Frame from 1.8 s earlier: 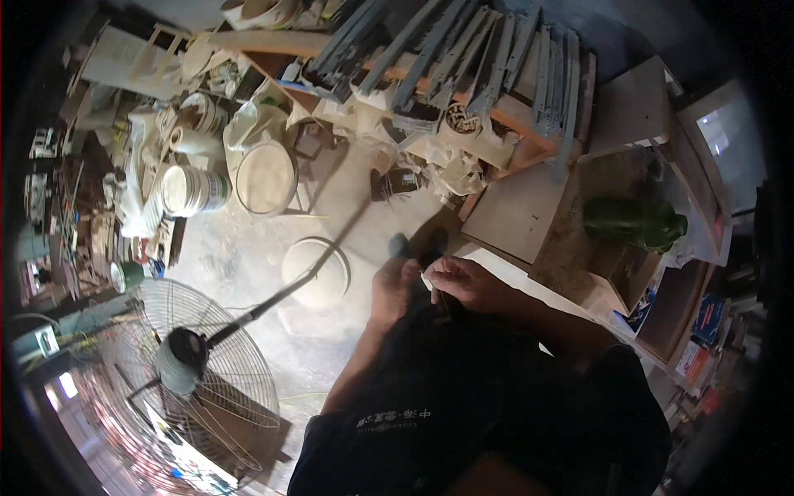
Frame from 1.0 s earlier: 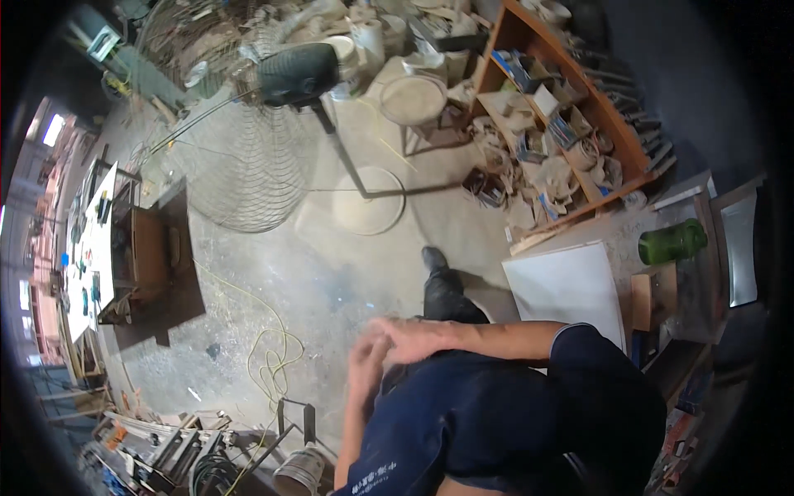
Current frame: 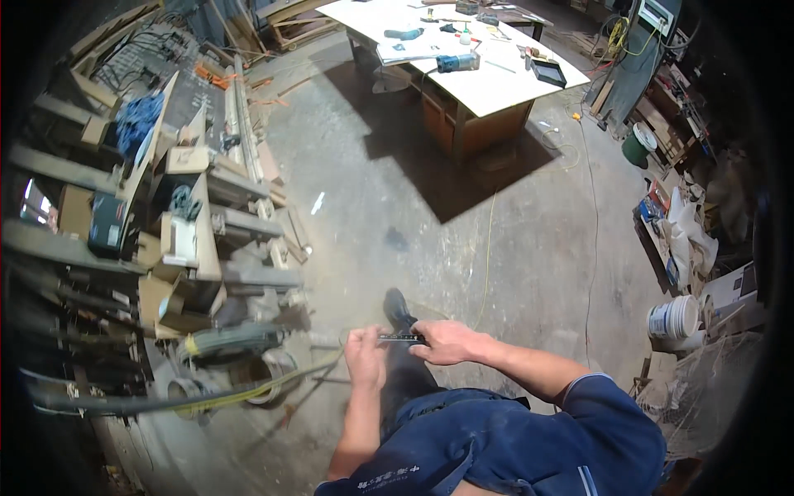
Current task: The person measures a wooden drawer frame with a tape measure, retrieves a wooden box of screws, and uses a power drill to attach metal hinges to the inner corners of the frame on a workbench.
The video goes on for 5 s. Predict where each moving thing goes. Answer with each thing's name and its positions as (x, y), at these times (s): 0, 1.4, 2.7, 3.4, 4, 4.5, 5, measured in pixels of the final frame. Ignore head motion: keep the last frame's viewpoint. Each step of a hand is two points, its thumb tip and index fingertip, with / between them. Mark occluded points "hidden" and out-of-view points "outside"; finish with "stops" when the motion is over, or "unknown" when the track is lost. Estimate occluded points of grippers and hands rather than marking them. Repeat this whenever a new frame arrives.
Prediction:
round black tape measure: (411, 337) (297, 38) (277, 4) outside outside outside hidden
teal cordless drill: (403, 33) (408, 38) outside outside outside outside outside
left hand: (370, 329)/(371, 331) (293, 80)/(295, 78) (280, 27)/(280, 27) (293, 6)/(294, 6) outside/(299, 1) (320, 12)/(321, 14) (342, 9)/(344, 10)
right hand: (417, 349)/(420, 335) (405, 45)/(401, 56) outside outside (309, 3)/(313, 5) (314, 7)/(319, 9) (317, 18)/(320, 21)

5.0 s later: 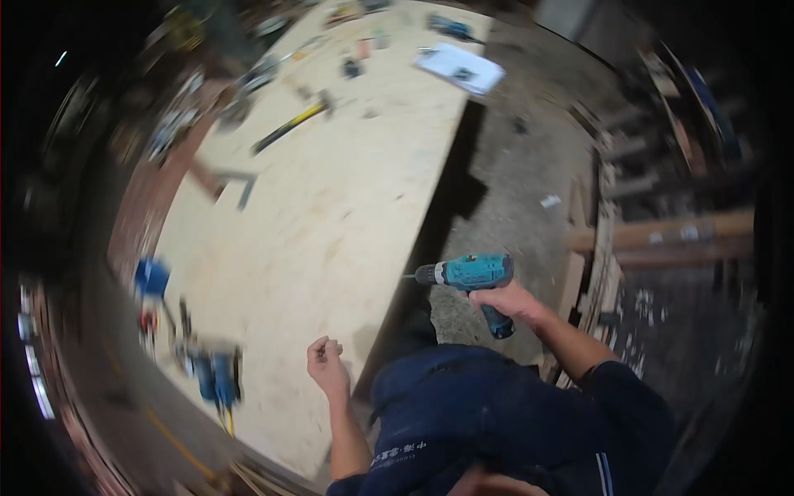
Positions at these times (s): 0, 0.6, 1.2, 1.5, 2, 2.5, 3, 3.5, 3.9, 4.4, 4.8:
teal cordless drill: (475, 275) (637, 175) (595, 99) (588, 83) (580, 68) (581, 59) (580, 59) (602, 44) (604, 38) (604, 31) (607, 30)
left hand: (332, 344)/(329, 340) (511, 115)/(506, 101) (486, 85)/(483, 86) (500, 64)/(497, 64) (525, 21)/(522, 22) (526, 1)/(525, 2) outside outside outside outside outside
right hand: (474, 298)/(470, 290) (626, 178)/(624, 174) (593, 105)/(590, 103) (580, 105)/(577, 102) (579, 68)/(578, 68) (579, 58)/(581, 61) (577, 57)/(578, 61) (599, 40)/(601, 45) (602, 35)/(604, 39) (604, 31)/(603, 32) (607, 29)/(606, 31)

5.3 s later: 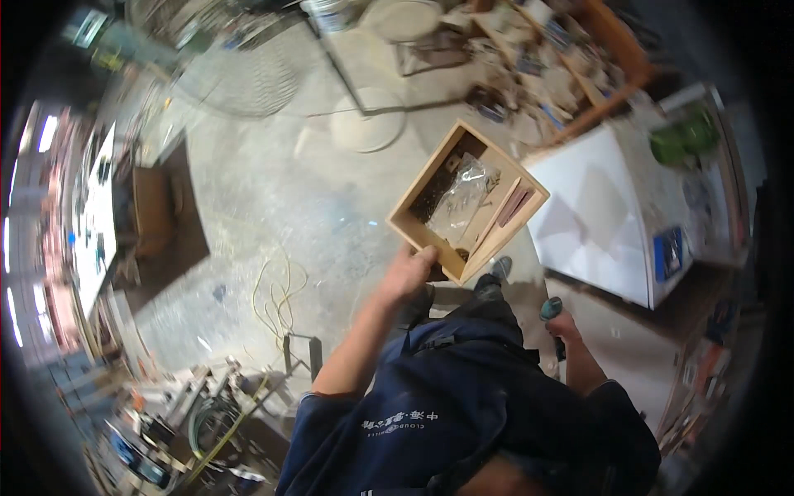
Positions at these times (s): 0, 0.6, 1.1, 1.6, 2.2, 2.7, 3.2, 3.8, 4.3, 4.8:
teal cordless drill: (552, 312) (279, 217) (142, 263) (114, 282) (97, 306) (90, 313) (85, 321) (79, 317) (77, 303) (70, 296)
wooden box of screws: (468, 202) (198, 287) (145, 299) (110, 313) (100, 326) (94, 331) (86, 336) (81, 330) (84, 335) (89, 345)
clear plastic bag: (462, 192) (200, 292) (148, 298) (113, 313) (97, 323) (95, 355) hidden hidden hidden hidden
left hand: (431, 248)/(434, 245) (221, 310)/(225, 301) (158, 312)/(160, 304) (115, 324)/(112, 329) (102, 329)/(103, 327) (98, 359)/(99, 358) (97, 348)/(98, 348) (87, 337)/(89, 336) (88, 339)/(89, 339) (93, 347)/(93, 346)
right hand: (547, 323)/(547, 319) (278, 231)/(286, 223) (145, 275)/(141, 256) (116, 288)/(115, 280) (98, 310)/(98, 305) (91, 318)/(92, 313) (85, 325)/(85, 318) (80, 322)/(80, 316) (77, 306)/(79, 304) (70, 298)/(71, 297)

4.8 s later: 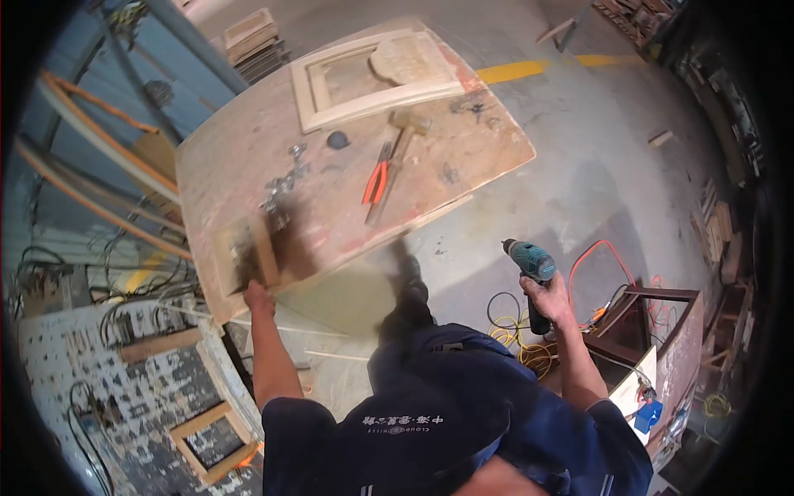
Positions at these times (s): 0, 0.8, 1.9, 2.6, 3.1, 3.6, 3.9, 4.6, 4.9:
teal cordless drill: (533, 264) (527, 139) (442, 27) (449, 145) (439, 131) (452, 151) (467, 156) (460, 58) (443, 37)
mallet and orange-handled pliers: (390, 164) (392, 146) (430, 179) (589, 313) (620, 408) (619, 417) hidden hidden hidden
carved wooden door frame: (376, 77) (376, 77) (376, 77) (376, 77) (376, 77) (376, 77) (376, 77) (372, 79) (378, 57)
left hand: (255, 282)/(260, 286) (395, 179)/(372, 171) (473, 176)/(469, 179) (583, 299)/(580, 297) (619, 416)/(615, 409) (615, 412)/(625, 420) (566, 365)/(561, 377) (375, 109)/(371, 129) (377, 89)/(378, 95)
right hand: (525, 280)/(527, 275) (533, 141)/(525, 120) (454, 34)/(435, 31) (470, 134)/(448, 144) (466, 138)/(434, 140) (479, 164)/(450, 162) (492, 148)/(461, 141) (471, 47)/(444, 34) (455, 32)/(430, 15)

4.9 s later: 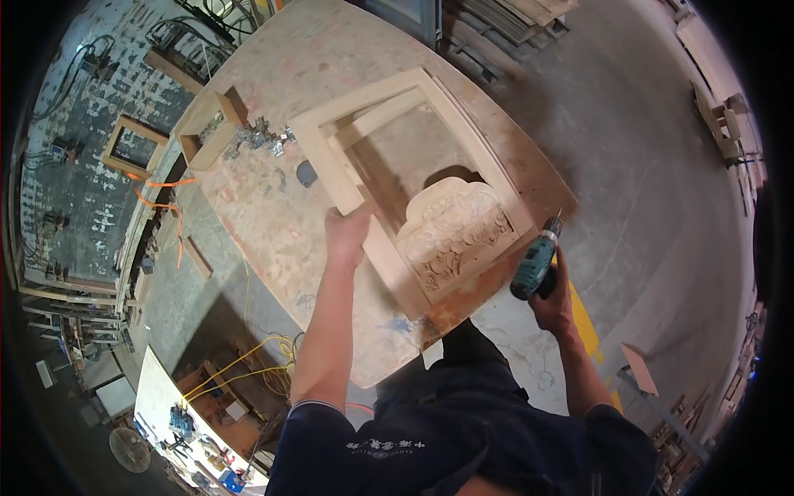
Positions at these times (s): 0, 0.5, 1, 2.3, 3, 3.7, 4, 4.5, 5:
teal cordless drill: (536, 264) (589, 276) (559, 249) (482, 217) (482, 217) (482, 217) (470, 221) (480, 189) (438, 232)
carved wooden door frame: (413, 192) (431, 191) (403, 220) (383, 227) (389, 226) (394, 227) (388, 215) (423, 157) (441, 186)
left hand: (367, 205)/(370, 206) (508, 173)/(500, 153) (376, 142)/(380, 144) (354, 301)/(354, 298) (355, 306)/(353, 299) (328, 245)/(326, 245) (341, 248)/(324, 238) (363, 142)/(351, 131) (380, 136)/(376, 113)
right hand: (529, 289)/(557, 245) (581, 268)/(604, 243) (554, 274)/(573, 228) (334, 244)/(348, 241) (326, 221)/(339, 223) (384, 192)/(382, 171) (459, 211)/(485, 173) (476, 195)/(503, 183) (518, 279)/(537, 291)

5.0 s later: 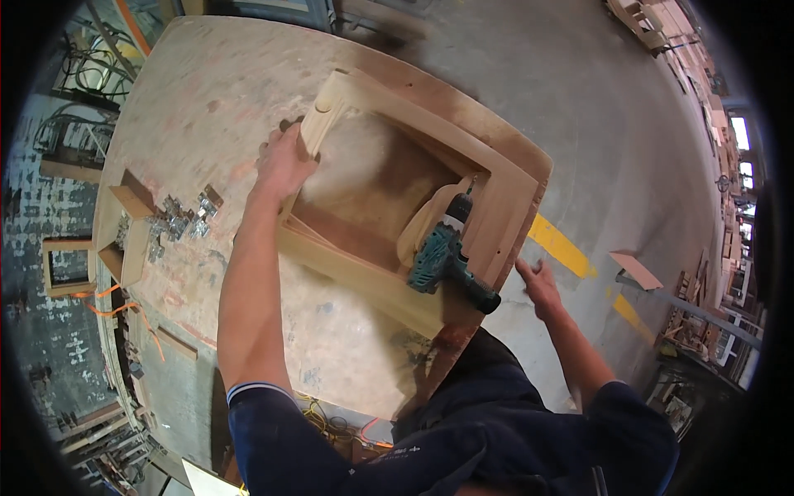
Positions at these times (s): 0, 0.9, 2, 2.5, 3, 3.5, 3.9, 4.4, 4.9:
carved wooden door frame: (403, 196) (410, 284) (378, 278) stops
carved wooden door frame: (360, 270) (335, 242) (300, 223) (300, 223) (300, 223) hidden hidden hidden hidden
metal cabinet hinge: (205, 208) (205, 208) (205, 208) (202, 230) (285, 317) stops
left hand: (312, 164)/(297, 136) (355, 337)/(317, 332) (223, 303)/(220, 303) (212, 244)/(200, 239) (283, 329)/(277, 323) stops
right hand: (517, 262)/(535, 261) (497, 227)/(510, 223) (450, 176)/(470, 154) (443, 183)/(466, 161) (436, 184)/(445, 147) (298, 315)/(309, 306) (300, 315)/(303, 308) (303, 323)/(306, 310) (302, 321)/(306, 311)

